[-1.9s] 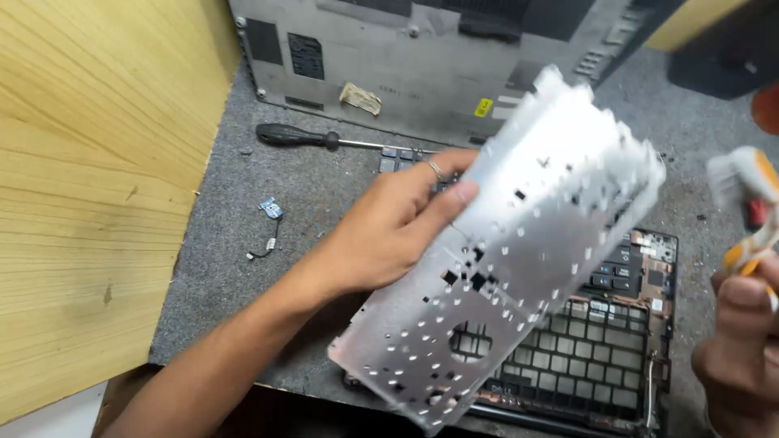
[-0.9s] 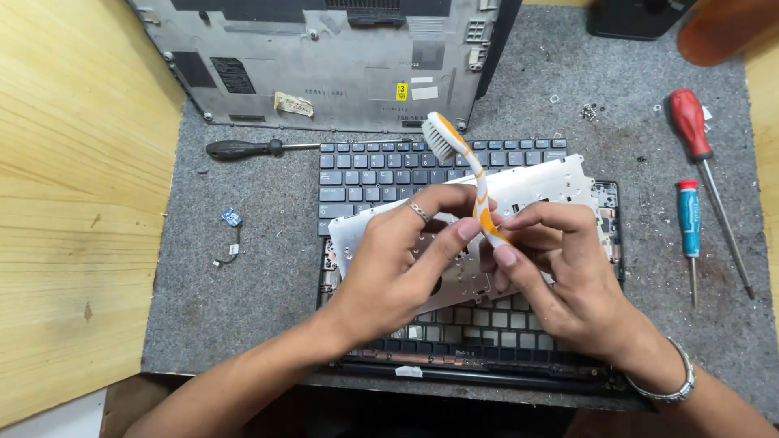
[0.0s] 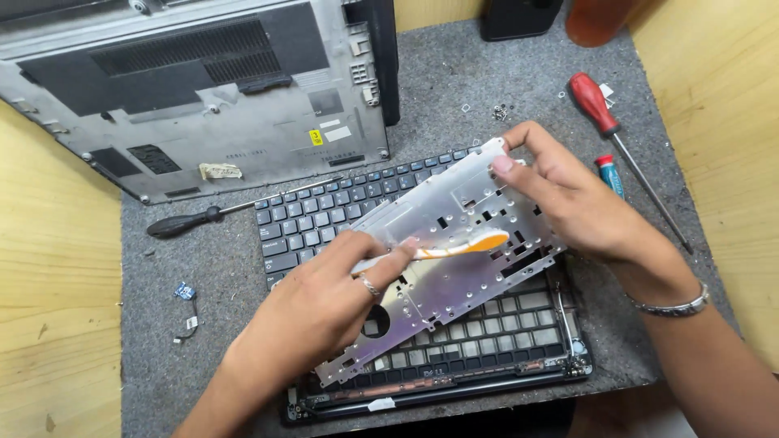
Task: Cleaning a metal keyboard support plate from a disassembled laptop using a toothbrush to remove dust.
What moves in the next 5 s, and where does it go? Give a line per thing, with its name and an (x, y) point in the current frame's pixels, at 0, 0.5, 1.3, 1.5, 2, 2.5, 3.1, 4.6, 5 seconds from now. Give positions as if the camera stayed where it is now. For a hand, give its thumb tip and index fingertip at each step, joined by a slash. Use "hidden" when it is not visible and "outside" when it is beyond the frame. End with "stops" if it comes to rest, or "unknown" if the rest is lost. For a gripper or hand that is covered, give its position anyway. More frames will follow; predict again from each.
silver perforated metal keyboard plate: (432, 258) (402, 241) (422, 254) (408, 233) (435, 244) (432, 237) (428, 240) (400, 127) (408, 108)
orange and white toothbrush: (420, 254) (412, 289) (395, 230) (424, 243) (449, 271) (462, 256) (407, 205) (453, 262) (459, 252)
left hand: (379, 273)/(408, 238) (376, 285)/(394, 266) (370, 253)/(375, 243) (402, 258)/(420, 244) (397, 277)/(428, 264) (418, 268)/(439, 249) (401, 246)/(405, 236) (407, 275)/(419, 249) (418, 278)/(436, 248)
right hand: (500, 161)/(500, 164) (483, 171)/(458, 163) (495, 166)/(467, 158) (516, 155)/(482, 150) (505, 170)/(490, 198) (513, 167)/(467, 175) (509, 165)/(480, 173) (587, 129)/(530, 95) (606, 141)/(544, 104)

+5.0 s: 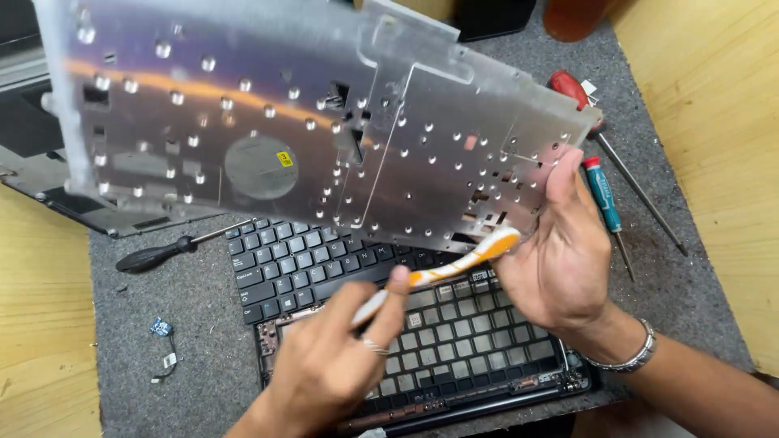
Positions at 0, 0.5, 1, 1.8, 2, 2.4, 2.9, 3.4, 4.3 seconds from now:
silver perforated metal keyboard plate: (353, 134) (351, 150) (365, 132) (408, 120) (389, 167) (347, 200) (435, 213) (452, 181) (482, 161)
orange and white toothbrush: (428, 276) (451, 293) (387, 253) (246, 194) outside (90, 183) (134, 218) (163, 215) (301, 239)
left hand: (387, 307)/(403, 275) (393, 308)/(411, 276) (358, 287)/(360, 260) (242, 245)/(225, 213) (24, 276)/(90, 226) (187, 226)/(193, 198) (225, 258)/(227, 240) (208, 263)/(223, 241) (289, 280)/(302, 259)
right hand: (573, 153)/(507, 114) (564, 155)/(496, 125) (560, 156)/(498, 115) (585, 133)/(533, 88) (573, 133)/(511, 103) (607, 156)/(481, 142) (500, 285)/(464, 252) (453, 266)/(412, 267) (466, 255)/(446, 271)

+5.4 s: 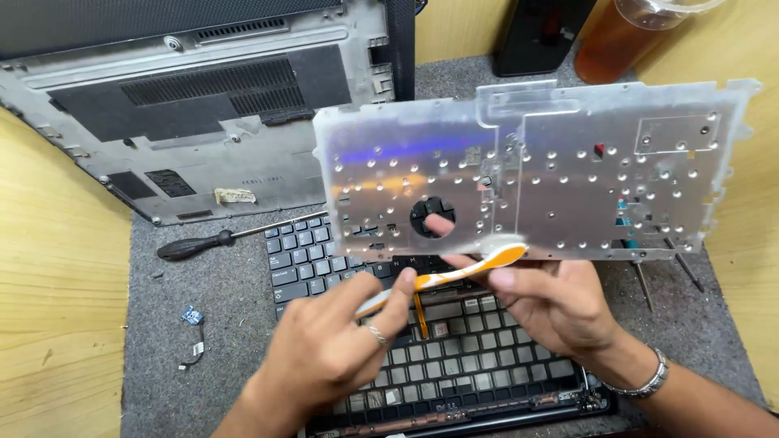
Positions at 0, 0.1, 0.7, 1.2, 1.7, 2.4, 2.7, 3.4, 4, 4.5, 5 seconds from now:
silver perforated metal keyboard plate: (523, 176) (539, 166) (516, 181) (568, 146) (571, 160) (528, 173) (526, 174) (517, 198) (498, 220) (491, 234) (495, 226)
orange and white toothbrush: (432, 280) (449, 280) (435, 296) (346, 228) (316, 216) (352, 233) (324, 224) (367, 246) (374, 248) (357, 245) (395, 266)
left hand: (380, 305)/(407, 274) (397, 304)/(415, 273) (369, 315)/(410, 290) (326, 260)/(334, 237) (300, 244)/(313, 228) (322, 246)/(336, 230) (300, 246)/(304, 230) (337, 263)/(342, 244) (348, 267)/(350, 247) (358, 272)/(351, 256) (363, 287)/(371, 271)
right hand: (508, 271)/(474, 249) (564, 231)/(513, 202) (600, 206)/(489, 192) (641, 193)/(531, 152) (665, 186)/(556, 154) (592, 202)/(522, 174) (595, 194)/(518, 181) (565, 217)/(506, 198) (540, 247)/(505, 226) (531, 264)/(514, 264) (537, 283)/(527, 282)

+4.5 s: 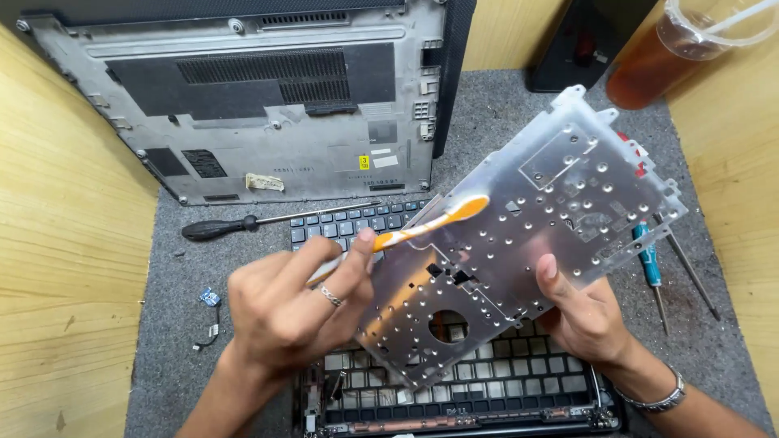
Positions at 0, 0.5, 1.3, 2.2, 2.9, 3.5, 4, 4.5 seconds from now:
silver perforated metal keyboard plate: (511, 243) (513, 237) (517, 230) (520, 229) (495, 262) (494, 256) (495, 252) (483, 252)
orange and white toothbrush: (392, 238) (428, 263) (407, 247) (444, 248) (421, 241) (418, 241) (462, 275) (508, 314)
left hand: (390, 265)/(386, 249) (395, 281)/(404, 265) (373, 266)/(386, 254) (408, 270)/(417, 255) (388, 296)/(406, 255) (387, 293)/(405, 261) (420, 312)/(440, 280) (450, 336)/(463, 298)
right hand: (550, 277)/(532, 275) (550, 298)/(541, 295) (561, 256)/(558, 291) (573, 299)/(568, 250) (499, 330)/(480, 308) (512, 331)/(490, 312) (500, 327)/(480, 300) (494, 335)/(472, 306)

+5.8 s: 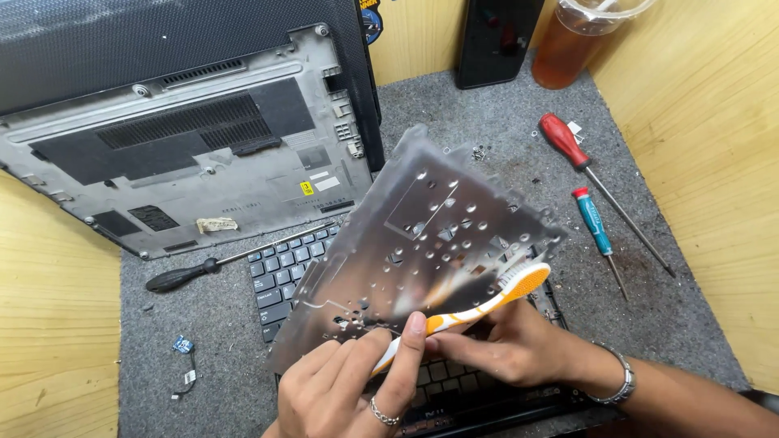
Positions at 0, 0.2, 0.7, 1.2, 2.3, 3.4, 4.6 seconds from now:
silver perforated metal keyboard plate: (408, 255) (421, 244) (447, 214) (463, 194) (495, 157) (537, 139) (463, 267)
orange and white toothbrush: (448, 320) (450, 330) (420, 300) (372, 270) (405, 280) (333, 258) (352, 277)
left hand: (402, 360)/(418, 321) (400, 353)/(419, 327) (372, 340)/(385, 305) (343, 325)/(352, 280) (366, 327)/(371, 280) (312, 290)/(324, 263) (329, 303)/(331, 297)
right hand: (435, 340)/(423, 330) (451, 339)/(436, 333) (465, 308)/(454, 293) (494, 273)/(481, 284) (541, 226)/(518, 226) (592, 182)/(566, 182) (477, 237)/(470, 201)

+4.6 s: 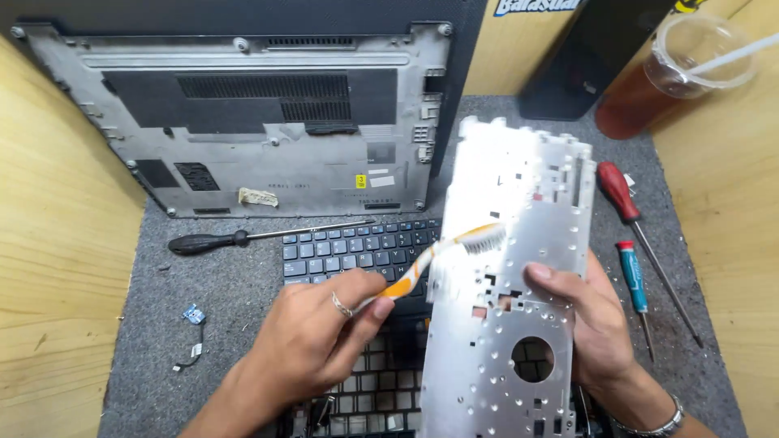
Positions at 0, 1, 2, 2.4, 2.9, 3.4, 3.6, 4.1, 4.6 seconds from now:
silver perforated metal keyboard plate: (511, 292) (503, 349) (498, 356) (496, 352) (476, 337) (467, 355) (469, 363) (484, 363) (462, 353)
orange and white toothbrush: (408, 280) (351, 256) (403, 284) (386, 264) (442, 306) (462, 348) (458, 350) (335, 226) (348, 222)
left hand: (381, 303)/(380, 296) (325, 279)/(334, 287) (373, 300)/(375, 307) (367, 282)/(357, 288) (418, 317)/(413, 321) (437, 343)/(425, 353) (429, 338)/(420, 351) (333, 248)/(322, 243) (359, 267)/(344, 286)
right hand: (537, 266)/(527, 227) (508, 307)/(480, 294) (500, 331)/(478, 252) (513, 341)/(499, 222) (557, 243)/(490, 216) (540, 266)/(469, 244) (525, 272)/(464, 251) (523, 289)/(468, 240) (499, 307)/(469, 237)

